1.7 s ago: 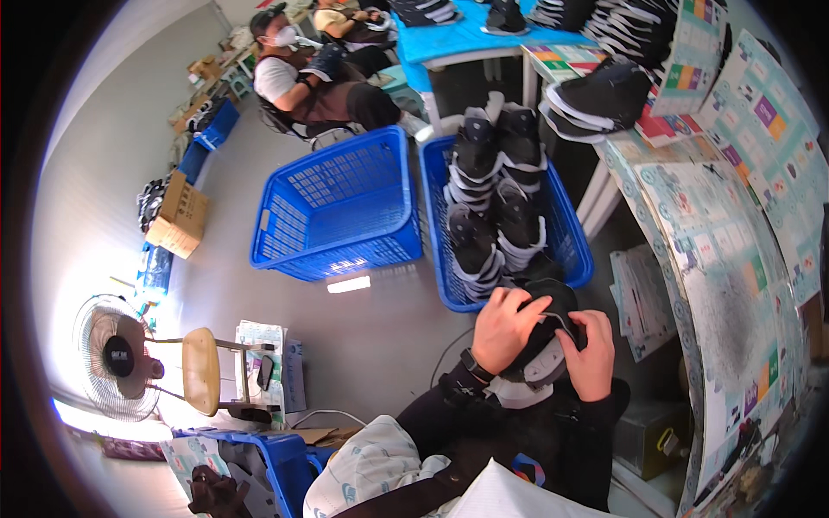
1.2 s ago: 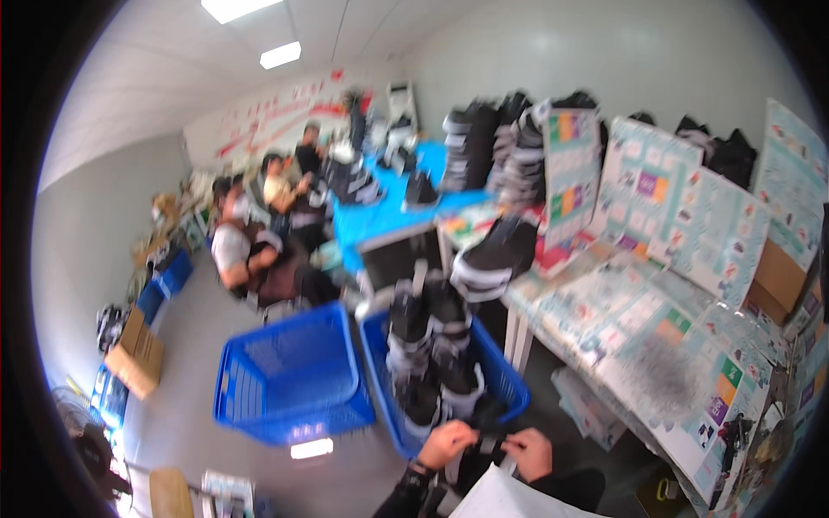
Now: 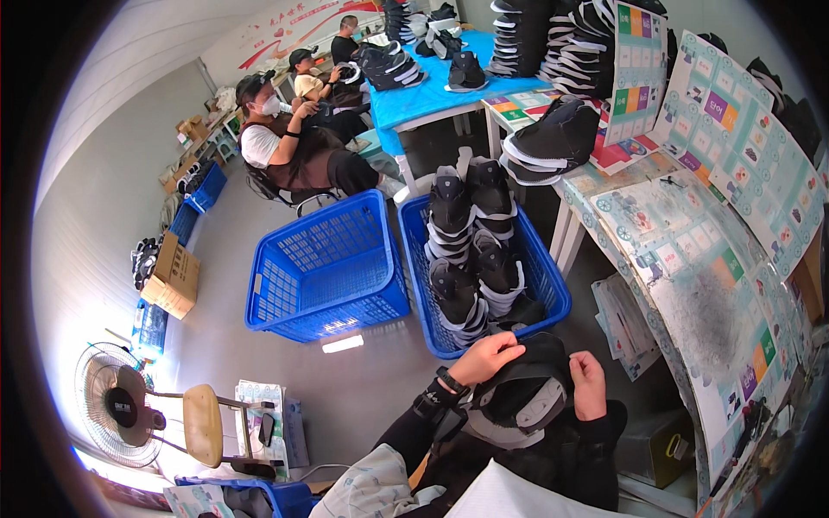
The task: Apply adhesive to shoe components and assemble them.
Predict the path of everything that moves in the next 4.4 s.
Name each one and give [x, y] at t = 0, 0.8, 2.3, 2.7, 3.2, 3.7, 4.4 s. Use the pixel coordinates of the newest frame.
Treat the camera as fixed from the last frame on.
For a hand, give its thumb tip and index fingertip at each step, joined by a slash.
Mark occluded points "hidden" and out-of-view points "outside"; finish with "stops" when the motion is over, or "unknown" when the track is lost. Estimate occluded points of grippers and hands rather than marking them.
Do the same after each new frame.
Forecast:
black shoe upper with grey lining: [521, 388] [523, 319] [712, 338] [620, 348] [592, 347] [516, 320] [510, 409]
left hand: [519, 351]/[510, 355] [532, 278]/[546, 273] [465, 239]/[477, 233] [588, 311]/[597, 321] [555, 310]/[562, 311] [476, 297]/[463, 291] [506, 317]/[500, 332]
right hand: [570, 360]/[568, 362] [607, 333]/[617, 329] [645, 338]/[646, 329] [625, 354]/[625, 347] [621, 350]/[624, 340] [540, 436]/[537, 405] [712, 279]/[718, 247]

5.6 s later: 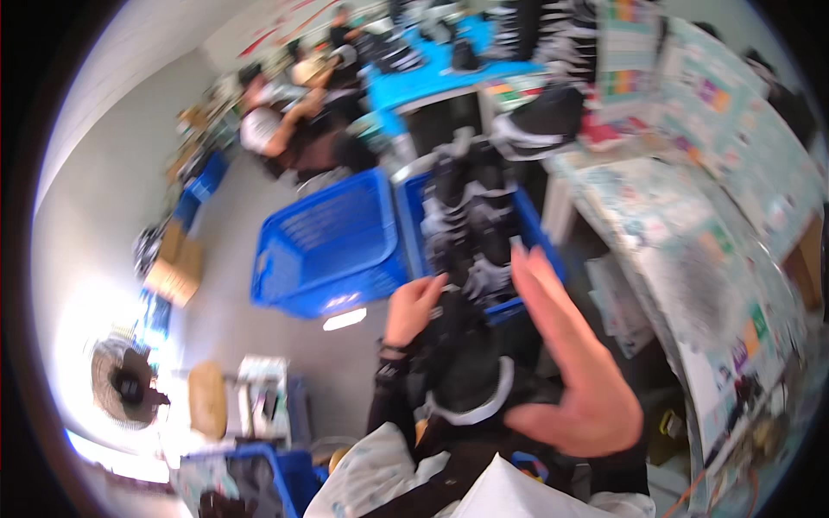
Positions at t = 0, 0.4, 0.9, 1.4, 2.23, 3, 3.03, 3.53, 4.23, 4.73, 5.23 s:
black shoe upper with grey lining: [464, 356] [408, 347] [425, 349] [507, 338] [666, 295] [711, 251] [711, 252] [709, 250] [711, 250] [708, 247] [707, 254]
adhesive spray gun with red knob: [746, 392] [746, 392] [746, 392] [746, 392] [746, 392] [757, 387] [759, 389] [754, 333] [747, 335] [748, 334] [737, 339]
left hand: [439, 279]/[435, 294] [340, 269]/[362, 287] [366, 263]/[371, 268] [460, 258]/[465, 259] [629, 244]/[636, 235] [702, 210]/[701, 214] [704, 212]/[703, 215] [698, 209]/[696, 212] stops
right hand: [532, 371]/[550, 267] [692, 478]/[680, 285] [795, 127]/[548, 151] [659, 306]/[612, 264] [677, 351]/[679, 334] [738, 393]/[750, 402] [740, 390]/[750, 402] [738, 349]/[744, 337] [732, 348]/[738, 342] [731, 347]/[738, 340] [722, 348]/[727, 338]

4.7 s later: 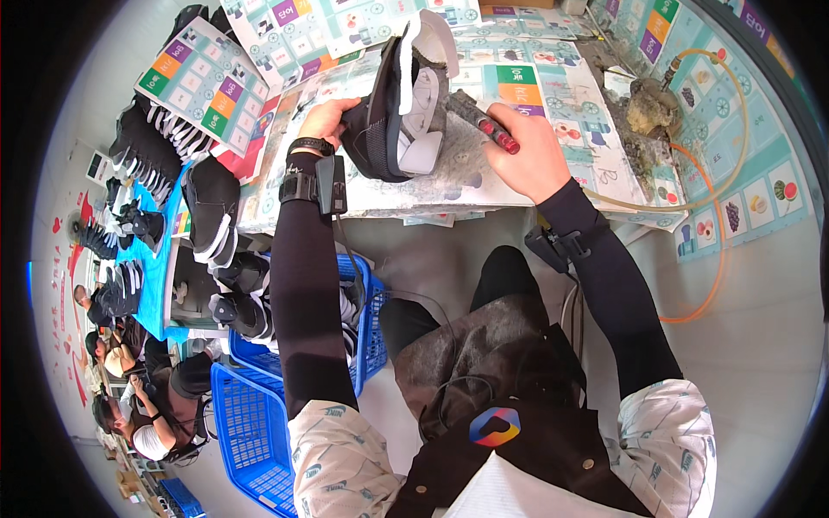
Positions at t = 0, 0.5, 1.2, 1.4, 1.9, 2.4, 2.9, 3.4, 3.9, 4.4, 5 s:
black shoe upper with grey lining: [399, 104] [401, 110] [404, 113] [393, 91] [399, 115] [394, 131] [393, 145] [388, 168] [410, 156] stops
adhesive spray gun with red knob: [482, 122] [484, 136] [484, 142] [512, 124] [491, 126] [483, 135] [488, 134] [504, 139] [483, 131] [478, 157] [493, 154]
left hand: [353, 100]/[358, 100] [354, 105]/[352, 98] [343, 99]/[345, 86] [342, 94]/[350, 76] [339, 110]/[352, 86] [357, 94]/[356, 106] [351, 116]/[347, 123] [347, 89]/[361, 95] [375, 90]/[372, 109] stops
right hand: [494, 142]/[493, 128] [490, 154]/[487, 138] [492, 168]/[482, 159] [519, 157]/[503, 140] [496, 145]/[495, 130] [496, 153]/[487, 150] [498, 147]/[490, 144] [509, 173]/[493, 158] [491, 157]/[494, 166] [489, 182]/[478, 167] [506, 174]/[496, 164]

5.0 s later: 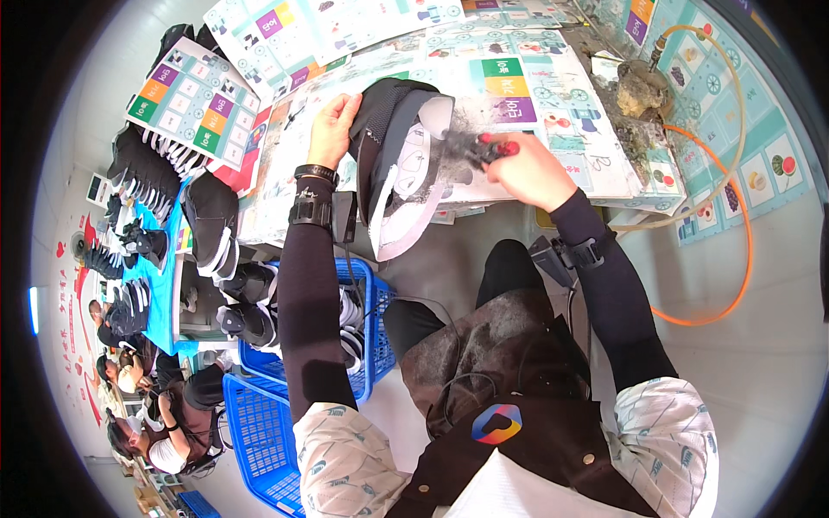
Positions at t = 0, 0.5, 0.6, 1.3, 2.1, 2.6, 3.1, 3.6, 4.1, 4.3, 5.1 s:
black shoe upper with grey lining: [399, 158] [399, 158] [399, 158] [419, 142] [387, 120] [382, 117] [364, 103] [375, 98] [389, 94] stops
adhesive spray gun with red knob: [477, 150] [476, 173] [479, 165] [584, 160] [506, 159] [483, 171] [505, 159] [536, 151] [544, 151] [543, 151] [561, 142]
left hand: [357, 96]/[359, 113] [358, 100]/[360, 114] [358, 99]/[361, 113] [381, 108]/[344, 92] [452, 92]/[427, 90] [452, 93]/[427, 92] [438, 74]/[433, 74] [447, 80]/[439, 76] [473, 94]/[460, 88] [473, 96]/[458, 89] [477, 99]/[458, 92]
right hand: [494, 169]/[485, 159] [492, 198]/[485, 188] [492, 188]/[486, 178] [582, 190]/[568, 169] [516, 183]/[514, 167] [496, 193]/[492, 176] [514, 183]/[502, 165] [541, 177]/[528, 152] [549, 177]/[535, 155] [549, 178]/[535, 155] [564, 169]/[554, 148]

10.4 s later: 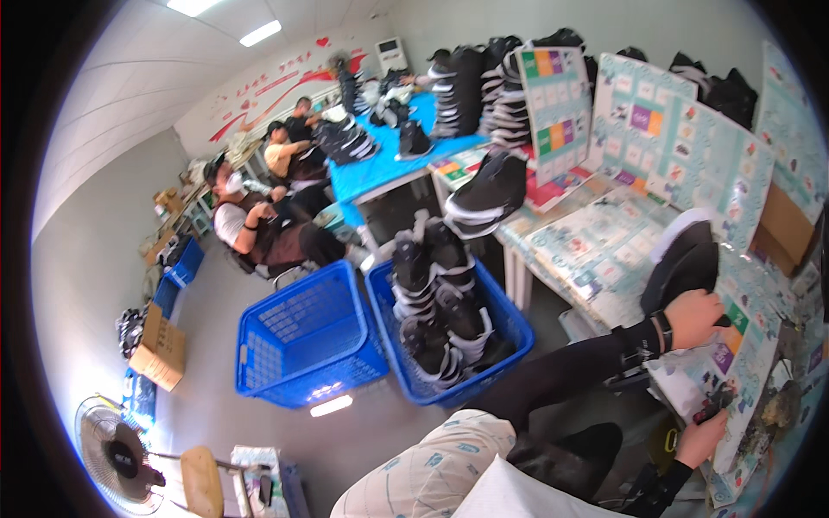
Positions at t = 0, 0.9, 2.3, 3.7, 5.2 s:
black shoe upper with grey lining: [683, 272] [692, 284] [680, 287] [669, 296] [600, 347]
adhesive spray gun with red knob: [714, 405] [712, 375] [720, 367] [706, 377] [736, 391]
left hand: [713, 333]/[710, 319] [722, 319]/[713, 304] [675, 323]/[674, 311] [656, 336]/[656, 322] [530, 328]/[536, 309]
right hand: [702, 423]/[722, 410] [689, 393]/[693, 383] [697, 382]/[695, 376] [683, 394]/[682, 388] [662, 340]/[659, 338]

